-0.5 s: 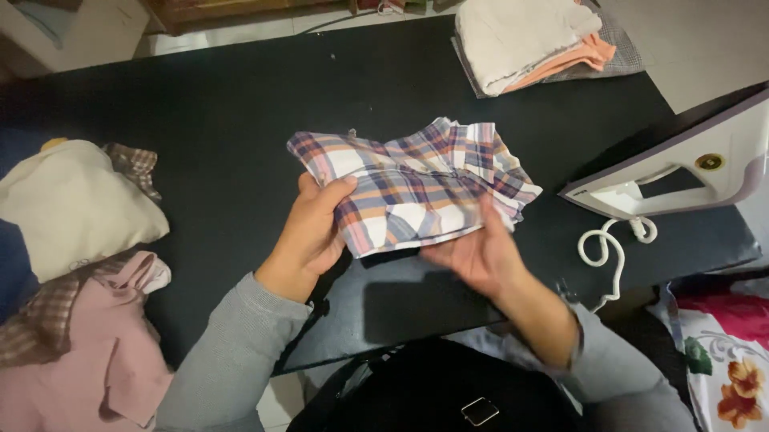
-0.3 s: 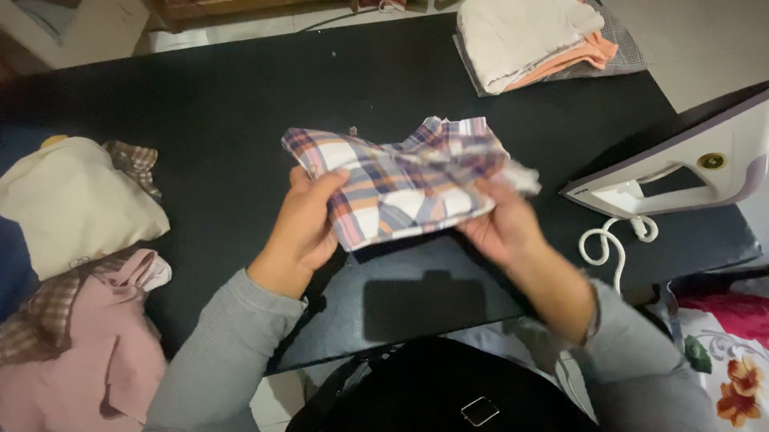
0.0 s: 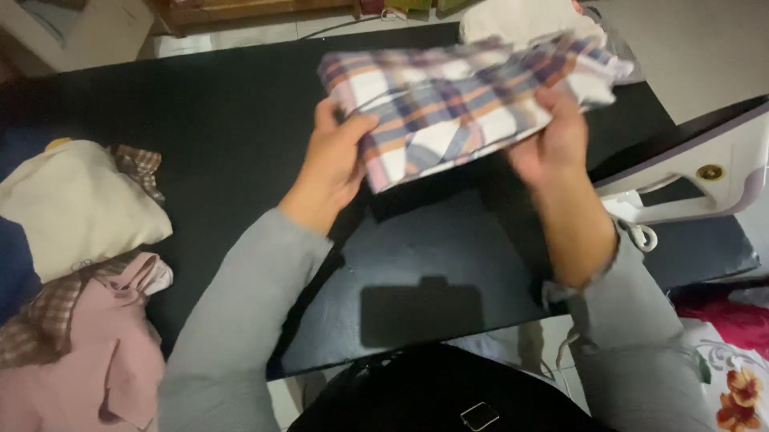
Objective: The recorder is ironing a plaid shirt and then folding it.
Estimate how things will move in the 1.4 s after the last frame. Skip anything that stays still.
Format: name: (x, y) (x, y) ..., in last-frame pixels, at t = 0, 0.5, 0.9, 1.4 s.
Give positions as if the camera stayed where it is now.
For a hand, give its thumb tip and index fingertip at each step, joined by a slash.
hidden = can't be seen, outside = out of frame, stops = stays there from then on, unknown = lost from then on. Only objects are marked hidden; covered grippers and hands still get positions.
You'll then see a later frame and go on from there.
folded plaid shirt: (463, 106) (540, 46) (602, 7) (565, 36)
left hand: (372, 117)/(356, 95) (456, 71)/(433, 32) (503, 59)/(473, 23) (506, 87)/(495, 57)
right hand: (542, 92)/(531, 59) (620, 31)/(607, 18) (670, 17)/(668, 2) (624, 47)/(681, 55)

